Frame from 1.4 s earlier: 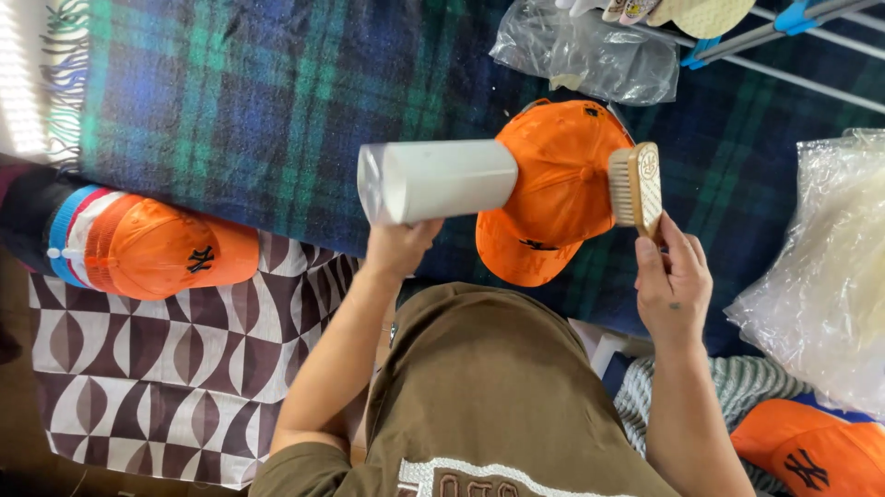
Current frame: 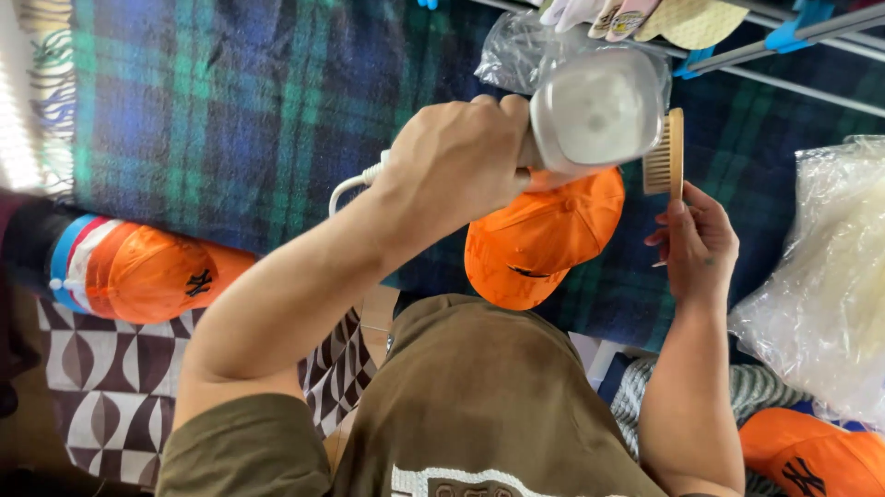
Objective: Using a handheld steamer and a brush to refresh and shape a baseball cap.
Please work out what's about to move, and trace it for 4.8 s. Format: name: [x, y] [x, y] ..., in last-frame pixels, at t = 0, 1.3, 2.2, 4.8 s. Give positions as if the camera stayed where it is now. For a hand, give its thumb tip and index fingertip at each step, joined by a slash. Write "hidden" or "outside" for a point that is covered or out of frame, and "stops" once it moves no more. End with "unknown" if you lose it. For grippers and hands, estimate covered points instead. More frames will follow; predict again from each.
white handheld steamer: [592, 117] [413, 198] [394, 177] [703, 309]
wooden bristle brush: [668, 162] [654, 150] [622, 237] [667, 345]
left hand: [556, 170]/[500, 139] [415, 232]/[408, 233] [409, 204]/[397, 210] [567, 360]/[570, 323]
right hand: [676, 199]/[678, 185] [637, 192]/[665, 175] [604, 252]/[629, 247] [663, 318]/[626, 332]

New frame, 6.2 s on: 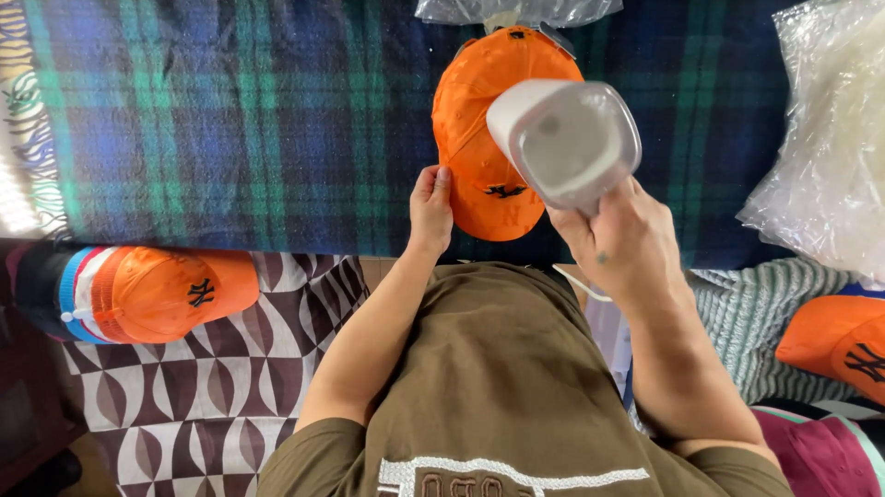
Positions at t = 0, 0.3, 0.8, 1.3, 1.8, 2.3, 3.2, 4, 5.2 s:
white handheld steamer: [560, 138] [596, 198] [597, 221] [589, 223] [580, 151] [608, 211] [593, 158] [550, 210] [496, 163]
left hand: [440, 167]/[453, 169] [441, 168]/[454, 171] [439, 168]/[451, 173] [439, 168]/[451, 173] [440, 168]/[453, 174] [441, 168]/[453, 173] [439, 167]/[451, 174] [550, 305]/[540, 240] [483, 210]/[447, 193]
right hand: [552, 206]/[595, 201] [567, 222]/[620, 208] [515, 207]/[557, 197] [500, 215]/[537, 210] [559, 204]/[599, 204] [537, 209]/[569, 205] [559, 203]/[601, 179] [530, 296]/[540, 249] [495, 57]/[482, 33]

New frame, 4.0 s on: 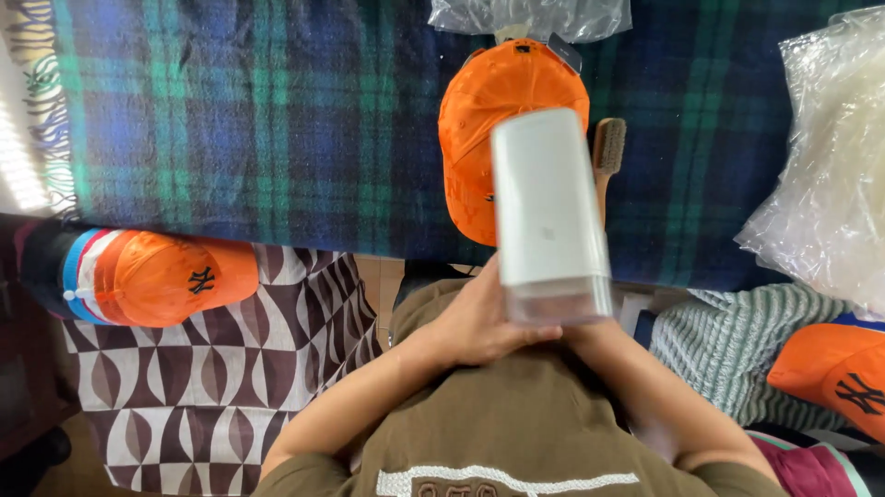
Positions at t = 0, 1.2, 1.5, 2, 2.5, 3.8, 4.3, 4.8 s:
white handheld steamer: [549, 218] [498, 169] [461, 188] [425, 217] [458, 212] [407, 107] [348, 141] [374, 117]
wooden bristle brush: [608, 157] [608, 157] [608, 157] [608, 157] [608, 157] [608, 157] [608, 157] [646, 93]
left hand: [544, 311]/[538, 247] [483, 214]/[449, 196] [458, 229]/[441, 187] [469, 222]/[443, 182] [477, 249]/[443, 208] [412, 163]/[395, 133] [373, 170]/[371, 186] [400, 148]/[383, 170]
right hand: [525, 302]/[537, 256] [504, 65]/[493, 41] [506, 61]/[495, 37] [507, 60]/[496, 38] [507, 60]/[495, 36] [509, 42]/[502, 31] [639, 64]/[640, 75] [631, 170]/[647, 151]

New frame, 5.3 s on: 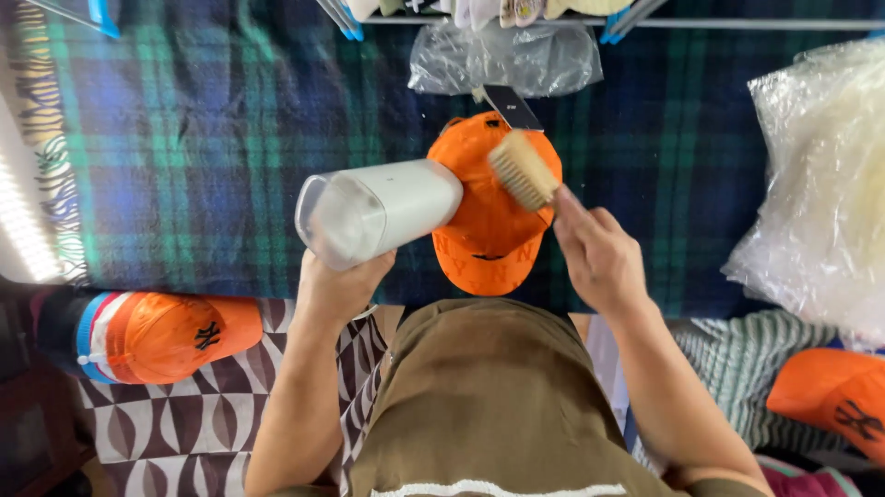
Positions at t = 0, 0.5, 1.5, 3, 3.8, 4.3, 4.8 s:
white handheld steamer: [378, 208] [427, 189] [392, 177] [439, 129] [368, 152] [336, 148] [542, 25]
wooden bristle brush: [530, 175] [607, 192] outside [528, 68] [493, 70] [454, 70] [554, 105]
left hand: [396, 249]/[372, 237] [424, 234]/[392, 214] [389, 227]/[349, 159] [429, 172]/[397, 145] [363, 188]/[363, 186] [338, 192]/[325, 185] [461, 105]/[465, 90]
right hand: [570, 218]/[570, 187] [587, 232]/[595, 214] [574, 51]/[569, 27] [565, 152]/[595, 124] [575, 135]/[586, 118] [529, 82]/[533, 79] [593, 138]/[586, 126]

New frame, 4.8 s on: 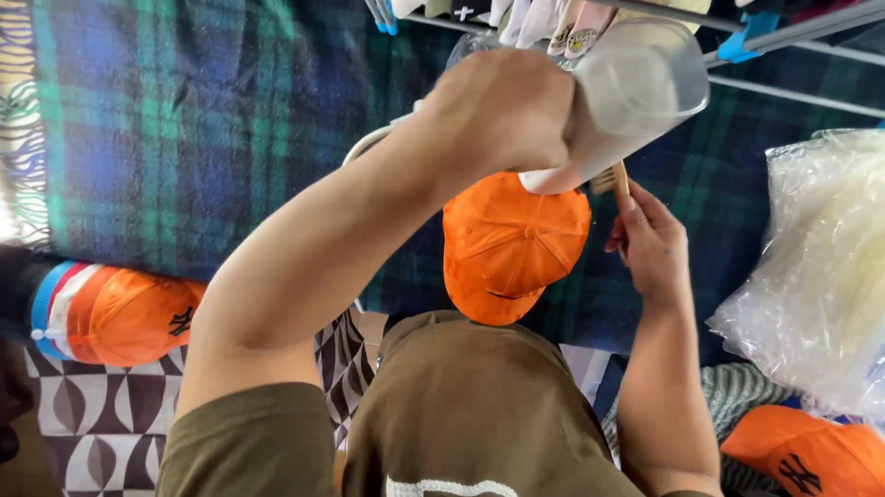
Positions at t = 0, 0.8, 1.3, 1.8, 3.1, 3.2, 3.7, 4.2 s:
white handheld steamer: [622, 99] [491, 233] [392, 244] [389, 213] [685, 334] [672, 327] [621, 340] [593, 308]
wooden bristle brush: [613, 178] [598, 146] [605, 144] [598, 146] [611, 254] stops
left hand: [518, 160]/[522, 141] [442, 275]/[425, 223] [402, 269]/[404, 277] [392, 244]/[388, 245] [613, 394]/[628, 347] [593, 391]/[620, 347] [437, 287]/[433, 270] [447, 268]/[460, 266]
right hand: [627, 194]/[619, 177] [603, 197]/[623, 171] [604, 200]/[625, 176] [603, 200]/[620, 176] [606, 372]/[613, 337] [608, 366]/[625, 336] [618, 363]/[638, 337] [584, 338]/[602, 316]

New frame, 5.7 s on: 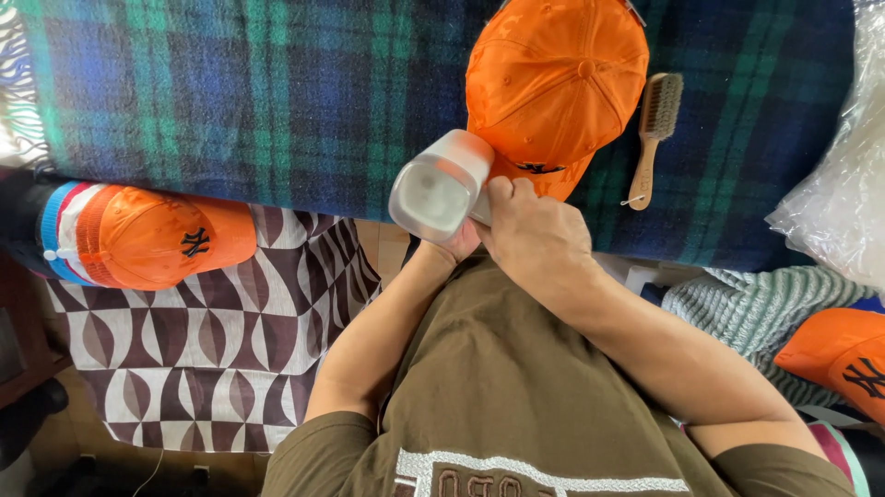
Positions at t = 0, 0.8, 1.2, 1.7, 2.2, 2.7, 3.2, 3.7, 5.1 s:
white handheld steamer: [442, 185] [653, 210] [598, 234] [495, 209] [468, 207] [657, 200] [568, 234] [469, 192] [523, 223]
left hand: [427, 161]/[471, 180] [469, 164]/[482, 156] [467, 163]/[480, 155] [423, 157]/[480, 160] [454, 170]/[478, 167] [469, 166]/[480, 161] [467, 163]/[482, 159] [421, 154]/[485, 161] [440, 148]/[485, 152]
right hand: [476, 228]/[508, 206] [661, 255]/[689, 213] [620, 260]/[631, 236] [528, 252]/[549, 223] [515, 232]/[519, 196] [638, 277]/[654, 255] [591, 264]/[607, 244] [500, 229]/[529, 203] [554, 257]/[567, 225]

